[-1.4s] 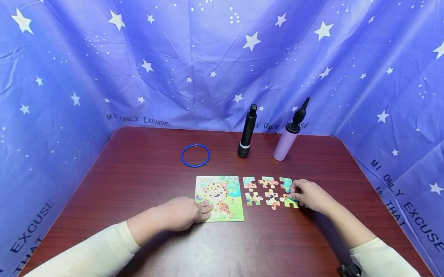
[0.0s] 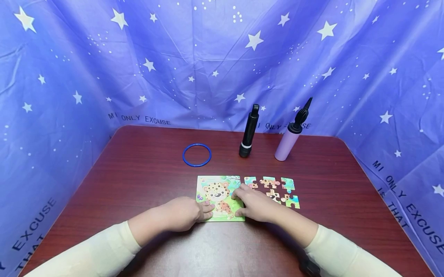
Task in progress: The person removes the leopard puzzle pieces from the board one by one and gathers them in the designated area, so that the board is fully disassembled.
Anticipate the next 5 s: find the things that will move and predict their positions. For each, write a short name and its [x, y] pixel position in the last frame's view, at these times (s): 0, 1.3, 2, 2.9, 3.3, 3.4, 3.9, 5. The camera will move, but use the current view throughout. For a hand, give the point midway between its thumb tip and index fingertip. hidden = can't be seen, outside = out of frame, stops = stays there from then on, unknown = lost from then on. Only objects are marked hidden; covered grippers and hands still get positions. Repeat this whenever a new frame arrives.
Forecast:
yellow-green corner puzzle piece: [236, 209] [259, 205] [291, 220] [302, 220] stops
right hand: [236, 208] [262, 201] [293, 213] [291, 200] [244, 202] [233, 208] [229, 213] [228, 211]

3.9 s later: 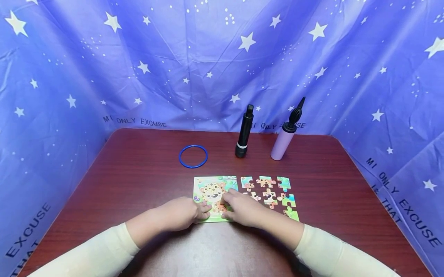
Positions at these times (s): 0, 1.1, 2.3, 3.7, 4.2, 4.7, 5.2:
orange leopard body puzzle piece: [218, 209] [218, 208] [270, 215] [273, 211] stops
left hand: [207, 220] [199, 224] [199, 224] [204, 214] [201, 205] stops
right hand: [225, 213] [224, 211] [279, 212] [259, 201] [226, 202] [212, 209] [212, 212]

